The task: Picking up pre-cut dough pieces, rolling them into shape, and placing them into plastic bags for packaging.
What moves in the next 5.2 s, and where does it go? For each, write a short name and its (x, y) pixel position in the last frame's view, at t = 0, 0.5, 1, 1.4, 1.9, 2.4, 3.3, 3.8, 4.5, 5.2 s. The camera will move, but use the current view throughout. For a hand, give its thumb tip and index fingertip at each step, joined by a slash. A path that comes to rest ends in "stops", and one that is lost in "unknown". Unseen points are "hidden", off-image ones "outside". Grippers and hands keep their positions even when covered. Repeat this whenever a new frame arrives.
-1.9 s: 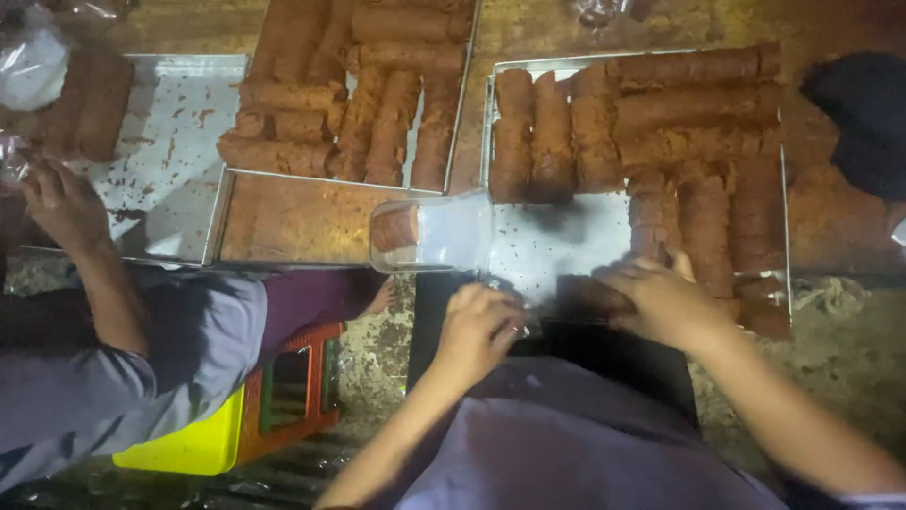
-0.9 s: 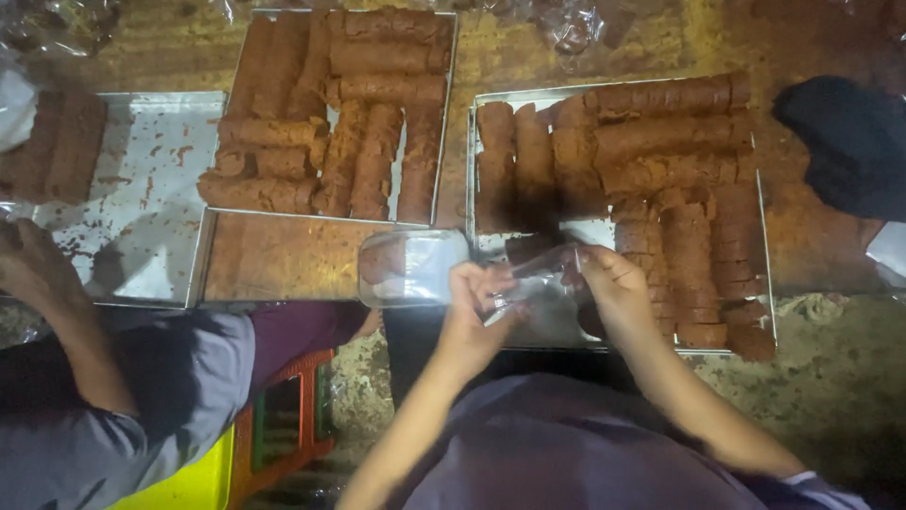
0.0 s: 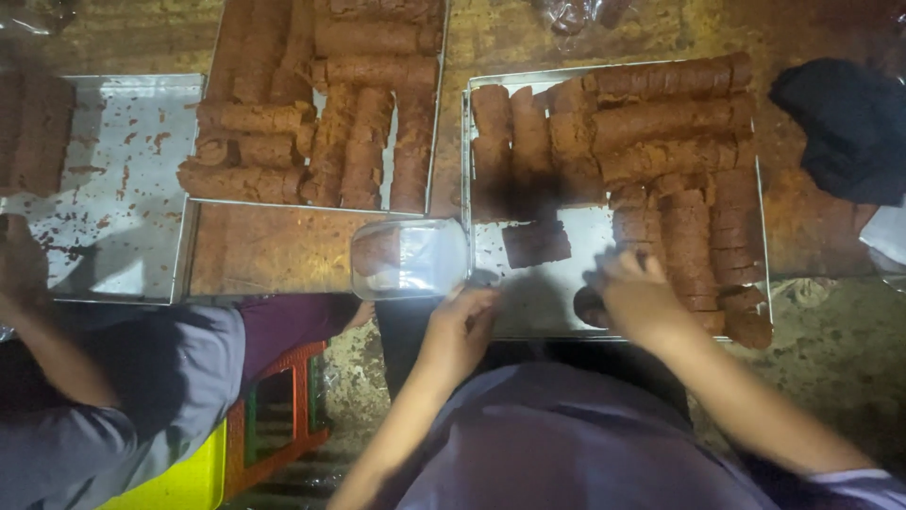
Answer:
clear plastic bag: (488, 295) (525, 333) (535, 305) hidden hidden hidden hidden hidden hidden hidden
brown dough slices: (595, 302) (538, 282) (544, 300) hidden hidden hidden hidden hidden hidden hidden
brown dough slices: (538, 242) (538, 242) (538, 242) (535, 245) (518, 276) (570, 284) hidden hidden hidden hidden
clear plastic bag: hidden hidden hidden (432, 252) (502, 282) (584, 318) hidden hidden hidden hidden
clear plastic bag: hidden hidden hidden hidden hidden hidden (424, 281) (497, 251) hidden hidden
brown dough slices: hidden hidden hidden hidden hidden hidden (568, 257) (548, 282) hidden hidden
brown dough slices: hidden hidden hidden hidden hidden hidden hidden hidden (564, 255) (541, 275)
clear plastic bag: hidden hidden hidden hidden hidden hidden hidden hidden (435, 257) (531, 278)
left hand: (496, 304)/(499, 296) (480, 338)/(506, 301) (564, 335)/(585, 335) (454, 268)/(446, 272) (516, 297)/(529, 263) (579, 353)/(583, 332) (401, 299)/(420, 282) (520, 302)/(530, 272) (448, 269)/(450, 257) (514, 300)/(525, 281)
right hand: (602, 320)/(593, 289) (543, 298)/(559, 247) (566, 304)/(537, 271) (550, 276)/(546, 214) (520, 290)/(527, 270) (554, 307)/(540, 271) (561, 264)/(568, 241) (522, 299)/(526, 258) (565, 278)/(572, 244) (542, 265)/(525, 251)

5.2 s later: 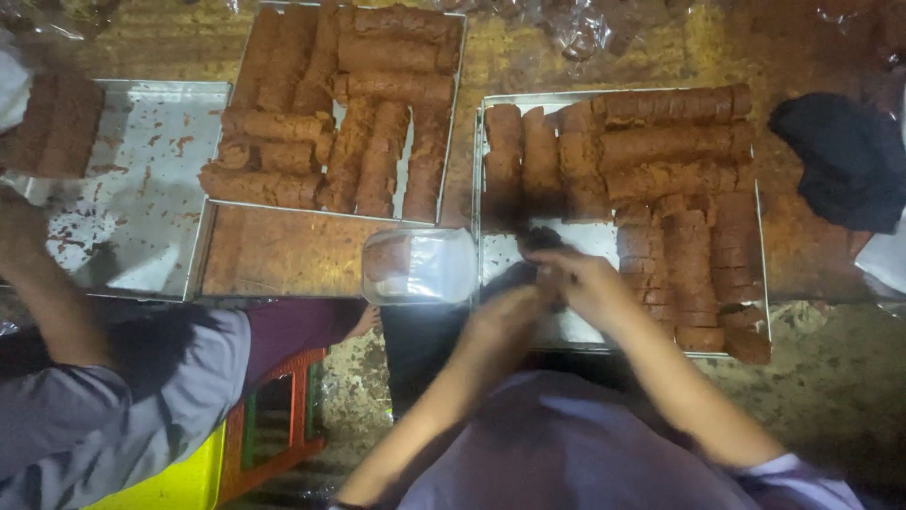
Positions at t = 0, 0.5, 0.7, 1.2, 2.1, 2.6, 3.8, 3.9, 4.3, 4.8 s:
brown dough slices: (541, 239) (547, 229) (517, 264) (531, 262) hidden hidden hidden hidden hidden hidden
clear plastic bag: hidden (439, 268) (481, 278) (523, 268) hidden hidden hidden hidden hidden hidden
brown dough slices: (523, 279) (523, 279) hidden hidden (492, 271) (541, 182) hidden hidden hidden hidden
clear plastic bag: hidden hidden hidden hidden (476, 264) (529, 178) hidden hidden hidden hidden
brown dough slices: (499, 296) (499, 296) (499, 296) (499, 296) (499, 296) (499, 296) (528, 232) (541, 39) hidden hidden
clear plastic bag: hidden hidden hidden hidden hidden (442, 258) (520, 234) (538, 35) hidden hidden
brown dough slices: hidden hidden hidden hidden hidden hidden hidden (500, 215) (510, 235) (534, 277)
clear plastic bag: hidden hidden hidden hidden hidden hidden hidden hidden (436, 261) (508, 255)
left hand: (521, 308)/(533, 289) (457, 286)/(456, 280) (480, 300)/(489, 262) (537, 326)/(551, 304) (488, 291)/(490, 239) (477, 278)/(465, 262) (494, 282)/(499, 274) (470, 282)/(460, 261) (442, 291)/(456, 279) (511, 291)/(521, 268)
right hand: (550, 274)/(533, 260) (551, 242)/(555, 214) (533, 282)/(544, 251) (529, 287)/(529, 227) (497, 293)/(497, 282) (585, 215)/(586, 196) (534, 252)/(532, 212) (534, 211)/(554, 152) (496, 249)/(506, 231) (529, 289)/(525, 255)

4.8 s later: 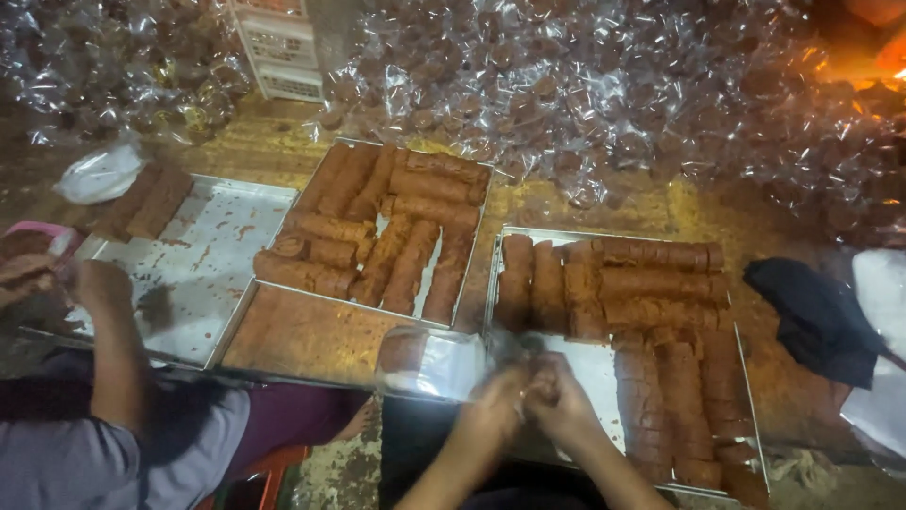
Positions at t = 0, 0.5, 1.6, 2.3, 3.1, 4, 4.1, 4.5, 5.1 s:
brown dough slices: (549, 317) (555, 320) (549, 343) hidden hidden hidden hidden hidden hidden
clear plastic bag: hidden (459, 360) (541, 351) hidden hidden hidden hidden hidden hidden
brown dough slices: hidden hidden (512, 317) (500, 360) hidden hidden hidden hidden hidden
brown dough slices: hidden hidden hidden (511, 309) (515, 321) (501, 365) (507, 368) (526, 378) hidden
clear plastic bag: hidden hidden hidden hidden (454, 364) (486, 355) (497, 352) (513, 361) hidden
left hand: (516, 393)/(527, 373) (479, 382)/(468, 389) (502, 393)/(504, 388) (480, 378)/(489, 349) (480, 383)/(478, 381) (493, 377)/(497, 342) (499, 380)/(497, 343) (517, 407)/(525, 369) (480, 389)/(470, 386)
right hand: (532, 396)/(530, 362) (554, 338)/(548, 324) (559, 368)/(543, 347) (507, 370)/(526, 348) (513, 336)/(520, 320) (498, 380)/(503, 359) (506, 374)/(509, 354) (528, 381)/(523, 372) (541, 334)/(548, 318)

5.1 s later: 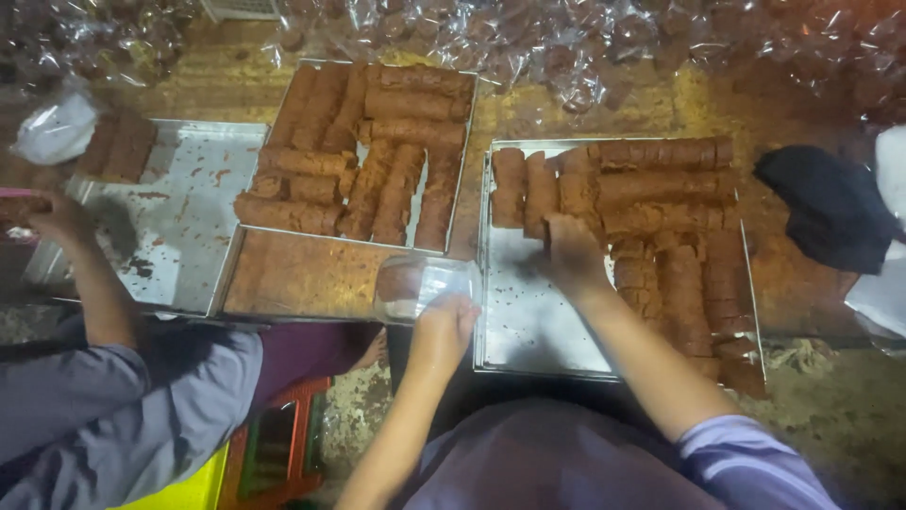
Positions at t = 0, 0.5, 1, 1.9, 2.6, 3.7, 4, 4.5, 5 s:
brown dough slices: (563, 235) (519, 294) (567, 264) hidden hidden hidden hidden hidden hidden
clear plastic bag: (450, 289) (487, 295) (555, 258) hidden hidden hidden hidden hidden hidden
brown dough slices: hidden (584, 242) (577, 251) (568, 265) (528, 270) hidden hidden hidden hidden
clear plastic bag: hidden hidden hidden (458, 288) (520, 275) hidden hidden hidden hidden
brown dough slices: hidden hidden hidden hidden hidden (575, 223) (578, 226) (574, 232) (519, 292)
clear plastic bag: hidden hidden hidden hidden hidden hidden (450, 289) (454, 284) (489, 266)
left hand: (479, 310)/(468, 308) (489, 311)/(499, 286) (489, 301)/(499, 298) (472, 305)/(488, 281) (513, 315)/(527, 304) (541, 328)/(546, 307) (475, 314)/(465, 310) (453, 299)/(467, 275) (496, 302)/(507, 272)
right hand: (537, 249)/(543, 232) (501, 305)/(509, 293) (550, 262)/(542, 233) (564, 283)/(574, 261) (545, 267)/(545, 253) (535, 270)/(530, 234) (587, 235)/(596, 226) (584, 251)/(592, 233) (499, 316)/(506, 281)

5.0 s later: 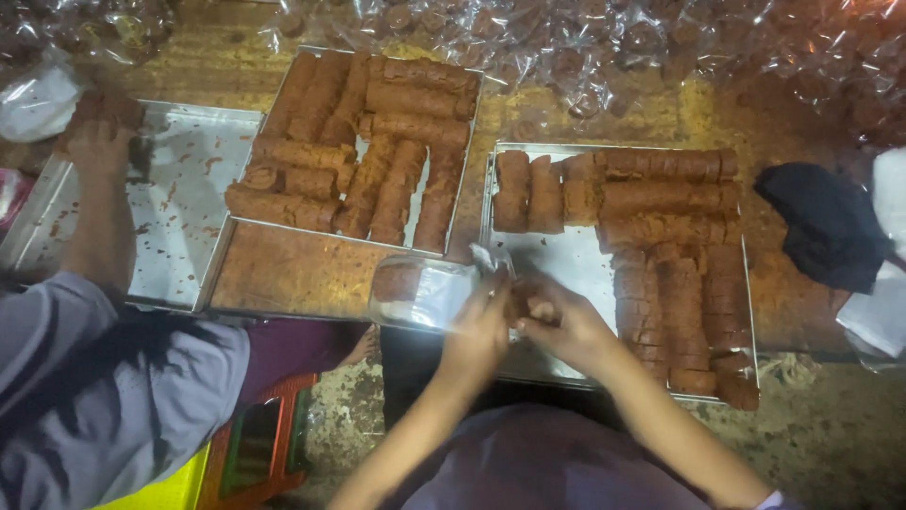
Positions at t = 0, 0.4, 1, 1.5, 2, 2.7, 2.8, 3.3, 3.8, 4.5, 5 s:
brown dough slices: (524, 300) (585, 82) hidden hidden hidden hidden hidden hidden hidden hidden hidden
clear plastic bag: (494, 272) (583, 78) hidden hidden hidden hidden hidden hidden hidden hidden hidden
brown dough slices: (580, 214) (560, 238) (529, 276) (530, 268) hidden hidden hidden hidden hidden hidden hidden
clear plastic bag: hidden (450, 292) (496, 284) (519, 269) hidden hidden hidden hidden hidden hidden hidden
clear plastic bag: hidden hidden hidden hidden (448, 290) (536, 230) hidden hidden hidden hidden hidden
brown dough slices: hidden hidden hidden hidden hidden hidden (543, 219) (501, 265) (530, 257) hidden hidden
clear plastic bag: hidden hidden hidden hidden hidden hidden (446, 289) (475, 286) (516, 260) hidden hidden
brown dough slices: hidden hidden hidden hidden hidden hidden hidden (508, 205) (508, 205) (479, 289) (550, 111)
clear plastic bag: hidden hidden hidden hidden hidden hidden hidden hidden hidden (470, 280) (551, 106)
left hand: (499, 309)/(512, 279) (460, 315)/(464, 317) (513, 299)/(520, 253) (522, 323)/(534, 298) (461, 308)/(463, 304) (505, 304)/(501, 288) (470, 315)/(472, 308) (471, 292)/(483, 271) (508, 308)/(515, 293) (473, 303)/(479, 265) (468, 313)/(473, 292)
right hand: (503, 324)/(510, 287) (586, 226)/(599, 170) (541, 299)/(550, 288) (537, 277)/(535, 242) (557, 238)/(565, 226) (550, 253)/(553, 197) (547, 234)/(538, 205) (478, 285)/(499, 249) (542, 257)/(525, 212) (486, 311)/(479, 296) (552, 216)/(555, 163)

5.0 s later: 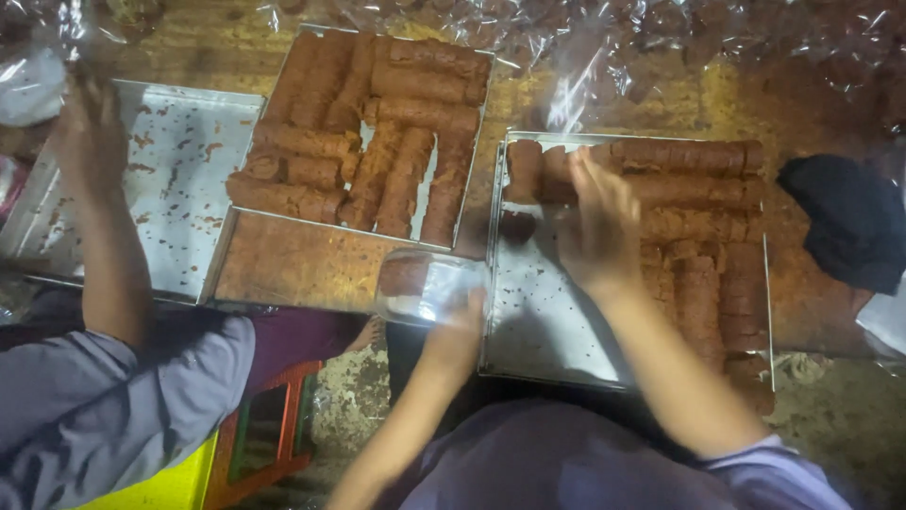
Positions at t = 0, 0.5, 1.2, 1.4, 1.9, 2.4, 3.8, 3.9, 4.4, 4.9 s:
brown dough slices: (518, 225) (508, 230) (497, 292) (505, 290) (508, 307) (501, 286) (536, 386) (537, 389) (558, 99) hidden
clear plastic bag: (453, 289) (455, 286) (472, 280) (463, 275) (463, 278) (497, 285) (535, 367) (535, 371) (560, 91) hidden
brown dough slices: hidden hidden hidden hidden hidden hidden hidden (521, 195) (521, 195) (516, 220)
left hand: (476, 310)/(482, 289) (469, 298)/(478, 288) (484, 295)/(497, 265) (459, 284)/(468, 259) (487, 308)/(497, 304) (492, 298)/(509, 296) (531, 329)/(527, 329) (527, 326)/(525, 326) (479, 314)/(471, 302) (449, 294)/(466, 280)
right hand: (567, 213)/(572, 157) (516, 251)/(526, 214) (491, 309)/(493, 285) (511, 297)/(529, 286) (488, 317)/(487, 295) (521, 295)/(529, 260) (532, 362)/(522, 367) (533, 364)/(524, 373) (600, 189)/(609, 151) (513, 242)/(525, 216)

